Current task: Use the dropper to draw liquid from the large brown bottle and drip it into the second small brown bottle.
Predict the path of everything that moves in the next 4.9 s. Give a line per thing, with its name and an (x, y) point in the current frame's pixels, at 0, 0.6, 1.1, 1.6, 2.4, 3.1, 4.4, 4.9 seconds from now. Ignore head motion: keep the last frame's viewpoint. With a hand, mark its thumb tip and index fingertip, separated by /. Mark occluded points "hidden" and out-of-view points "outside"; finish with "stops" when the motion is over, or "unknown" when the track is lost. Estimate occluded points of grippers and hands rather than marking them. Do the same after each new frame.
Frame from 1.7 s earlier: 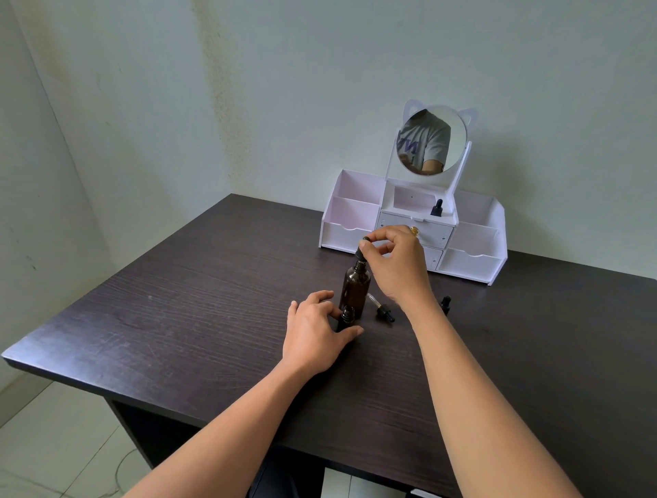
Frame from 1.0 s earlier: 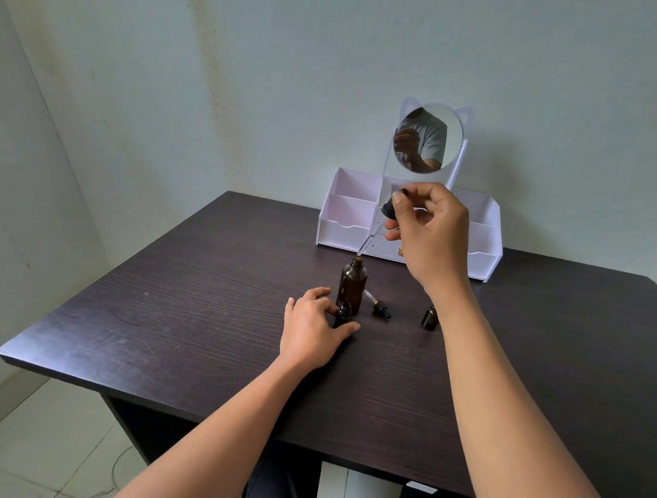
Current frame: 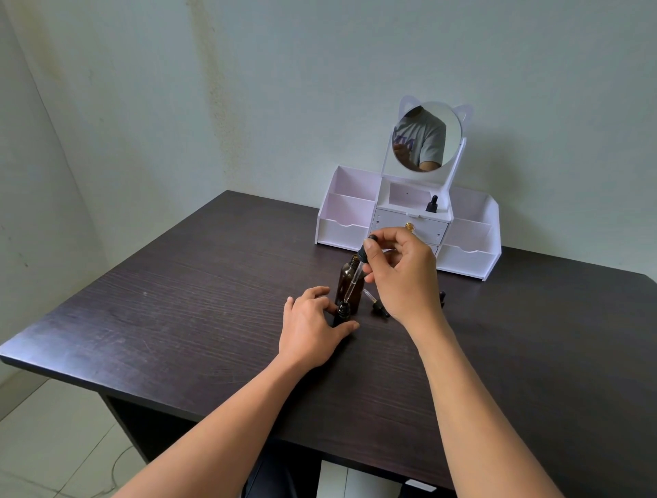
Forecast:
large black-capped glass dropper: (362, 258) (360, 260) (358, 263) (356, 266) (356, 267) (356, 268) (362, 238) (359, 242)
right hand: (368, 239)/(370, 236) (367, 241)/(367, 239) (363, 244)/(363, 244) (362, 247)/(362, 247) (352, 253)/(357, 248) (351, 252)/(356, 250) (366, 226)/(366, 222) (362, 231)/(365, 228)

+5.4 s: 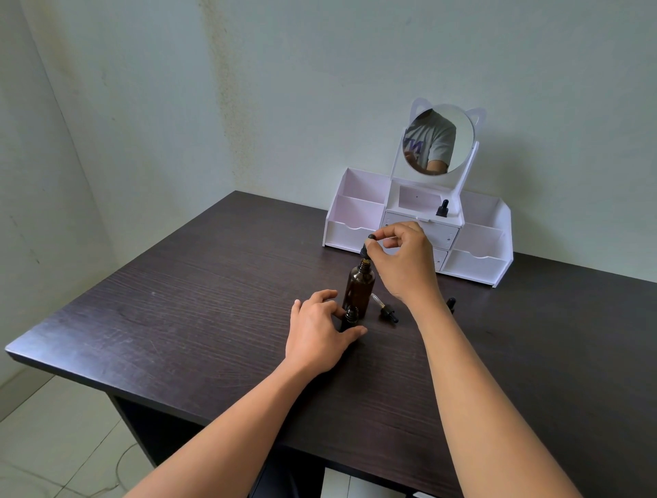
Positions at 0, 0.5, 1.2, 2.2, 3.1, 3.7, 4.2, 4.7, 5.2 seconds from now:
large black-capped glass dropper: (366, 252) (365, 262) (364, 263) (403, 208) (375, 256) (372, 262) (371, 264) (370, 266) (366, 272)
right hand: (367, 240)/(371, 237) (365, 249)/(368, 249) (363, 250)/(367, 250) (415, 190)/(420, 189) (384, 240)/(386, 234) (379, 246)/(383, 241) (377, 249)/(379, 245) (375, 249)/(377, 246) (371, 255)/(373, 254)

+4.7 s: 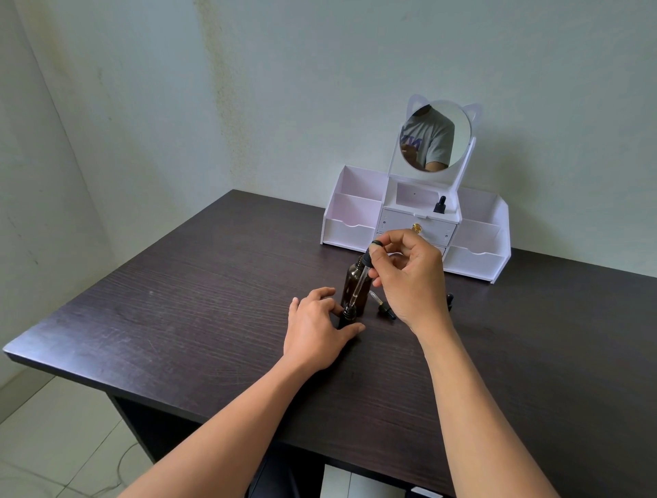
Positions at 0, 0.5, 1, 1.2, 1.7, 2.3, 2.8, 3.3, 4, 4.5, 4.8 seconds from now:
large black-capped glass dropper: (366, 263) (363, 269) (365, 267) (364, 270) (364, 267) (392, 223) (389, 220) (379, 231) (361, 233) (365, 249) (362, 257)
right hand: (372, 246)/(374, 243) (368, 252)/(370, 251) (361, 256)/(370, 246) (362, 256)/(369, 251) (360, 255)/(367, 250) (394, 215)/(408, 206) (389, 212)/(402, 202) (381, 229)/(396, 216) (359, 238)/(367, 218) (364, 251)/(373, 231) (371, 261)/(379, 238)

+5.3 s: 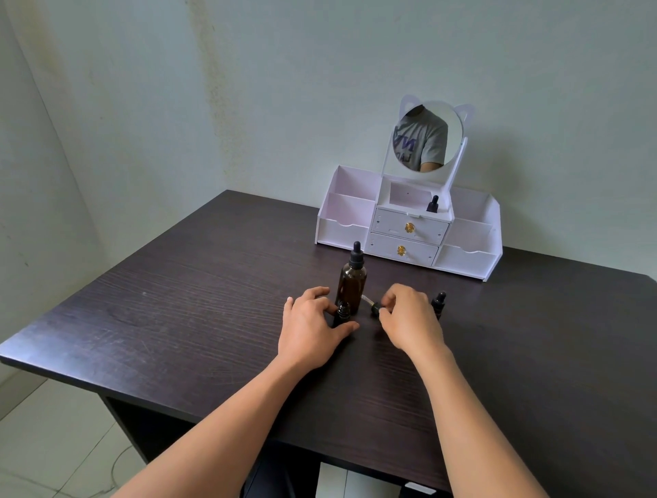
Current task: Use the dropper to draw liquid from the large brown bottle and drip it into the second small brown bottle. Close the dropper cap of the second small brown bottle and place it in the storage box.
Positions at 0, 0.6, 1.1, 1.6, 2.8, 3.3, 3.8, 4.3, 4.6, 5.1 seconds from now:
small brown glass bottle: (341, 314) (341, 314) (341, 315) (341, 316) (339, 319) (339, 320) (340, 318) (331, 318) (341, 318) (434, 208)
small black dropper cap: (377, 308) (382, 299) (374, 263) (349, 292) (346, 302) (346, 302) (345, 301) (345, 302) (354, 300) (446, 192)
left hand: (356, 320)/(341, 311) (357, 319)/(340, 311) (357, 319)/(340, 311) (357, 320)/(340, 313) (353, 320)/(338, 314) (354, 320)/(339, 314) (355, 320)/(339, 313) (337, 315)/(338, 298) (354, 321)/(339, 308) (359, 312)/(334, 278)
right hand: (385, 306)/(384, 299) (380, 302)/(379, 289) (372, 262)/(369, 251) (350, 293)/(339, 271) (338, 304)/(346, 284) (337, 308)/(343, 286) (347, 305)/(336, 287) (335, 297)/(340, 294) (341, 297)/(344, 294) (446, 190)/(446, 184)

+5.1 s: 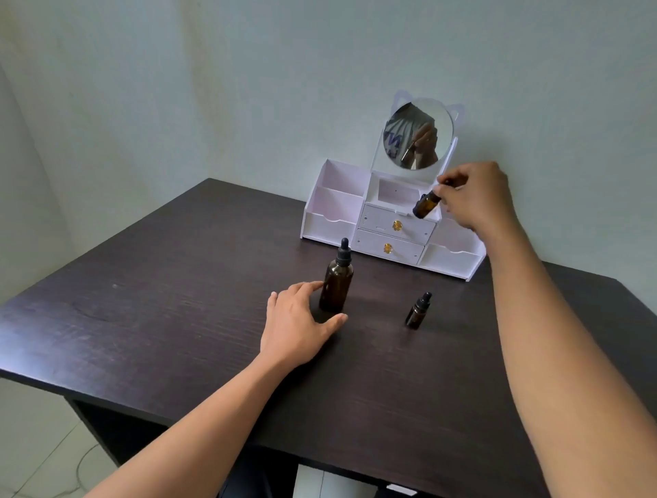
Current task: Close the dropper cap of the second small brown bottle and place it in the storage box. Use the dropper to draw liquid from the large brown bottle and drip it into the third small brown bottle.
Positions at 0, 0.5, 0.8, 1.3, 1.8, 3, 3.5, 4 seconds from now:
small brown glass bottle: (424, 206) (414, 176) (410, 196) (404, 205) (405, 206) hidden hidden hidden
small black dropper cap: (438, 191) (425, 161) (418, 181) (407, 199) stops
small brown glass bottle: (415, 318) (415, 318) (415, 318) (415, 318) (415, 318) (367, 315) (327, 316) (324, 315)
small black dropper cap: (423, 302) (423, 302) (423, 302) (423, 302) (423, 302) (377, 296) (339, 298) (329, 298)
left hand: (344, 310)/(320, 275) (343, 309)/(321, 279) (343, 308)/(321, 277) (342, 306)/(320, 276) (343, 306)/(320, 276) (353, 319)/(322, 301) (338, 320)/(322, 317) (337, 319)/(321, 318)
right hand: (437, 188)/(437, 183) (425, 159)/(420, 151) (422, 179)/(416, 172) (414, 188)/(406, 182) (424, 175)/(415, 166) (373, 294)/(371, 286) (320, 300)/(331, 292) (329, 305)/(319, 286)

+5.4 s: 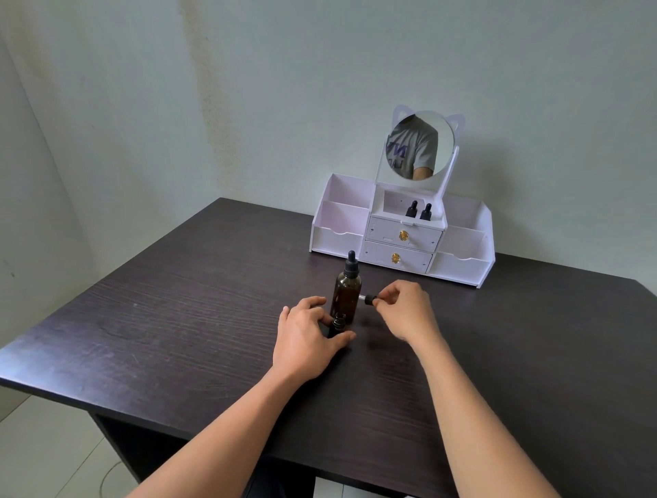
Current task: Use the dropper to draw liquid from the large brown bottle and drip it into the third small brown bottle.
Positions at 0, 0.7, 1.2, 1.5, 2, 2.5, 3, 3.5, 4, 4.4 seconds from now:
small black dropper cap: (371, 300) (362, 317) stops
right hand: (376, 298)/(378, 296) (352, 249)/(355, 252) (350, 249)/(352, 252) (344, 252)/(352, 250) (349, 254)/(352, 254) (355, 255)/(354, 256) (354, 254)/(355, 256) (351, 255)/(355, 251) (350, 251)/(356, 246) (356, 255)/(354, 258)

